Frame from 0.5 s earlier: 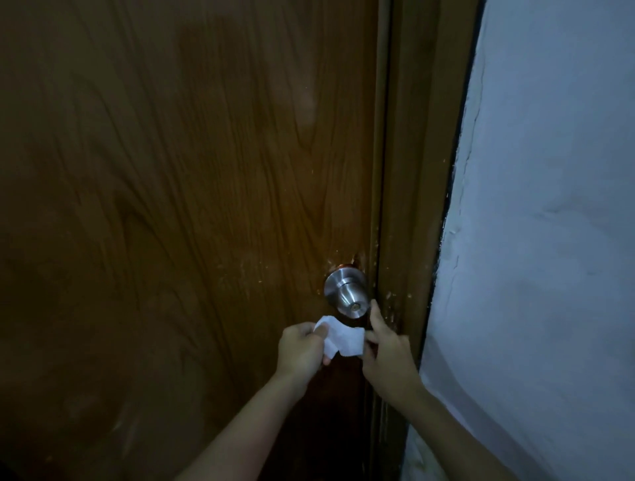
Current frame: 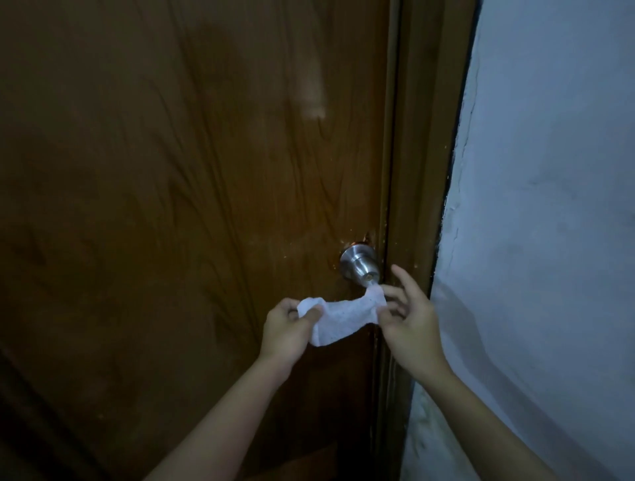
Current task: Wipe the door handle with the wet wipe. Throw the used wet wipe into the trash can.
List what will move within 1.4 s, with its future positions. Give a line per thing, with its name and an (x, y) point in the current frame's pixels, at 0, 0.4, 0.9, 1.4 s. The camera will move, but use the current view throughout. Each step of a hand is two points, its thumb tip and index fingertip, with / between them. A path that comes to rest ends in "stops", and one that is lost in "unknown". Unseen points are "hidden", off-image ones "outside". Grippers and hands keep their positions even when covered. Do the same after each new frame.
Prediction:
white wet wipe: (341, 318) (301, 449) outside outside
left hand: (320, 304)/(316, 308) (282, 446)/(295, 419) outside outside
right hand: (375, 305)/(392, 263) (335, 450)/(337, 433) outside outside

